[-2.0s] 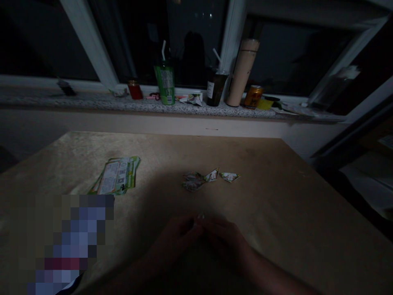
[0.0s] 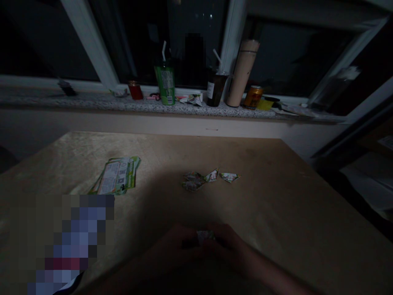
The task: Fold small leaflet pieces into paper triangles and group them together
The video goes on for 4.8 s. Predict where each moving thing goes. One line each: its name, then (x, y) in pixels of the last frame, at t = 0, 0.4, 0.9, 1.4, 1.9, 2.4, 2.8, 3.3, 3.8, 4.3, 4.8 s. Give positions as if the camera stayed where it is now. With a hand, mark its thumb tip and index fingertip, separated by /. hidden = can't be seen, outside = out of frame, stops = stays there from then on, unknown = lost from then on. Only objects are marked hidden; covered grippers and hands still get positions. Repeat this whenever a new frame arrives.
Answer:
folded green and white paper leaflet: (205, 237) (207, 242) (206, 240) (206, 240) (207, 237) (204, 242) (203, 230) (202, 229) (195, 215) (196, 218) (197, 220)
left hand: (208, 252)/(206, 261) (209, 256)/(207, 274) (204, 252)/(202, 266) (202, 251)/(201, 267) (206, 253)/(207, 263) (204, 247)/(200, 266) (204, 236)/(196, 257) (203, 242)/(201, 251) (196, 217)/(192, 232) (196, 215)/(192, 230) (197, 219)/(195, 232)
right hand: (202, 242)/(207, 254) (203, 243)/(204, 254) (204, 233)/(206, 250) (203, 233)/(205, 250) (203, 232)/(205, 249) (195, 233)/(200, 253) (201, 215)/(206, 234) (199, 211)/(205, 230) (199, 216)/(199, 233) (196, 220)/(190, 233) (195, 228)/(194, 240)

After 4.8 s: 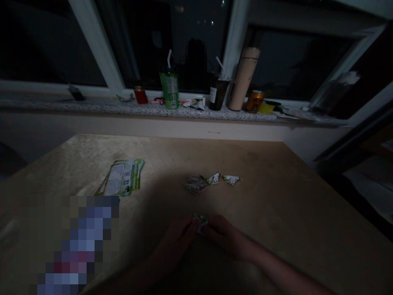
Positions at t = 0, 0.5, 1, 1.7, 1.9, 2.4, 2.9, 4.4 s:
folded green and white paper leaflet: (200, 222) (199, 218) (199, 219) (201, 227) (200, 228) (199, 235) (199, 241) (198, 222)
left hand: (200, 221)/(198, 234) (196, 220)/(196, 224) (195, 223)/(197, 230) (197, 227)/(200, 237) (196, 226)/(200, 235) (197, 227)/(199, 237) (197, 230)/(196, 242) (191, 216)/(195, 217)
right hand: (199, 229)/(198, 241) (197, 225)/(203, 227) (201, 222)/(208, 228) (203, 222)/(204, 234) (201, 222)/(203, 234) (198, 232)/(204, 243) (196, 237)/(203, 246) (204, 218)/(203, 228)

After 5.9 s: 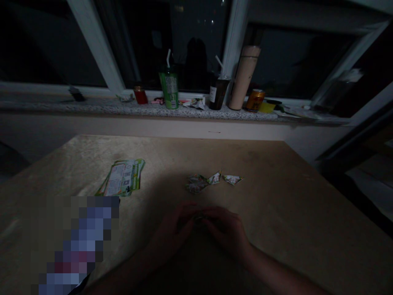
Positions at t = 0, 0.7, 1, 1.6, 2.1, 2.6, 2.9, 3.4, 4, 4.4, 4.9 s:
folded green and white paper leaflet: (199, 219) (199, 215) (199, 213) (202, 214) (203, 223) (197, 226) (198, 227) (197, 227) (194, 223) (192, 219) (192, 222)
left hand: (192, 222)/(196, 205) (187, 214)/(196, 207) (186, 213)/(195, 209) (196, 231)/(200, 220) (197, 232)/(200, 226) (196, 236)/(200, 218) (197, 238)/(201, 220) (198, 236)/(202, 222) (197, 230)/(196, 216) (198, 226)/(193, 222) (196, 221)/(195, 222)
right hand: (205, 222)/(200, 217) (209, 212)/(204, 207) (211, 211)/(204, 205) (208, 213)/(202, 209) (211, 222)/(199, 221) (204, 230)/(198, 226) (202, 228)/(197, 226) (204, 229)/(200, 229) (197, 243)/(195, 224) (198, 229)/(199, 237) (200, 224)/(202, 237)

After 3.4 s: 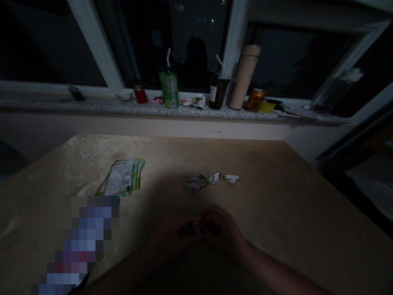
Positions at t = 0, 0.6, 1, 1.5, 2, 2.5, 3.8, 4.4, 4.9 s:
folded green and white paper leaflet: (196, 227) (194, 222) (192, 218) (191, 222) (194, 223) (198, 223) (196, 224) (193, 226) (193, 223)
left hand: (198, 236)/(202, 221) (196, 230)/(196, 216) (198, 226)/(193, 222) (196, 220)/(195, 221) (196, 223)/(195, 223) (197, 223)/(189, 245) (199, 229)/(195, 245) (200, 232)/(196, 242) (200, 228)/(195, 242)
right hand: (203, 229)/(200, 228) (197, 242)/(195, 223) (198, 228)/(199, 236) (200, 223)/(201, 236) (197, 231)/(204, 243) (201, 226)/(204, 239) (201, 227)/(210, 246) (205, 220)/(209, 244) (203, 219)/(206, 232)

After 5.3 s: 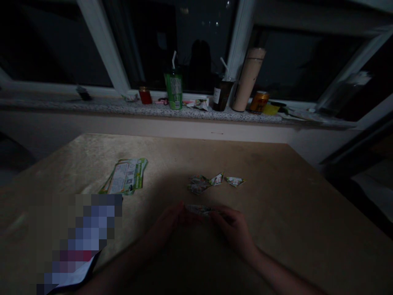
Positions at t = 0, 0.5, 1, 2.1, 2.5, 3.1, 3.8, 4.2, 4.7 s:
folded green and white paper leaflet: (200, 211) (205, 214) (204, 214) (203, 215) (203, 210) (203, 210) (207, 203) (215, 192) (217, 191)
left hand: (185, 201)/(199, 217) (190, 207)/(195, 208) (190, 204)/(197, 211) (191, 213)/(193, 201) (190, 205)/(195, 203) (189, 204)/(194, 203) (185, 203)/(189, 195) (195, 213)/(198, 194) (202, 215)/(206, 195)
right hand: (209, 213)/(206, 213) (223, 204)/(206, 216) (221, 205)/(206, 209) (218, 213)/(210, 209) (220, 206)/(209, 206) (220, 201)/(209, 207) (223, 197)/(216, 202) (228, 190)/(224, 199) (229, 187)/(227, 194)

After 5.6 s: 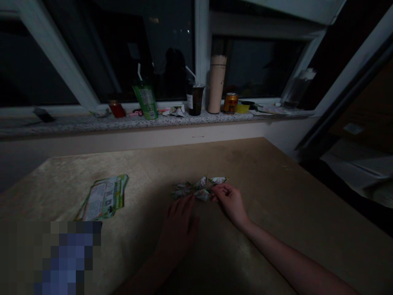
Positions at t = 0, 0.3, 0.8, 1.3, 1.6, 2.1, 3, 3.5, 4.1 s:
left hand: (194, 216)/(196, 197) (193, 216)/(196, 196) (193, 216)/(196, 197) (192, 217)/(195, 198) (193, 217)/(194, 197) (189, 221)/(191, 201) (150, 231)/(157, 218) (117, 229)/(123, 211) (110, 231)/(108, 212)
right hand: (212, 187)/(214, 191) (211, 189)/(212, 191) (211, 190)/(211, 191) (210, 191)/(212, 187) (210, 191)/(211, 187) (208, 202)/(204, 200) (173, 231)/(161, 228) (141, 229)/(133, 228) (126, 224)/(108, 205)

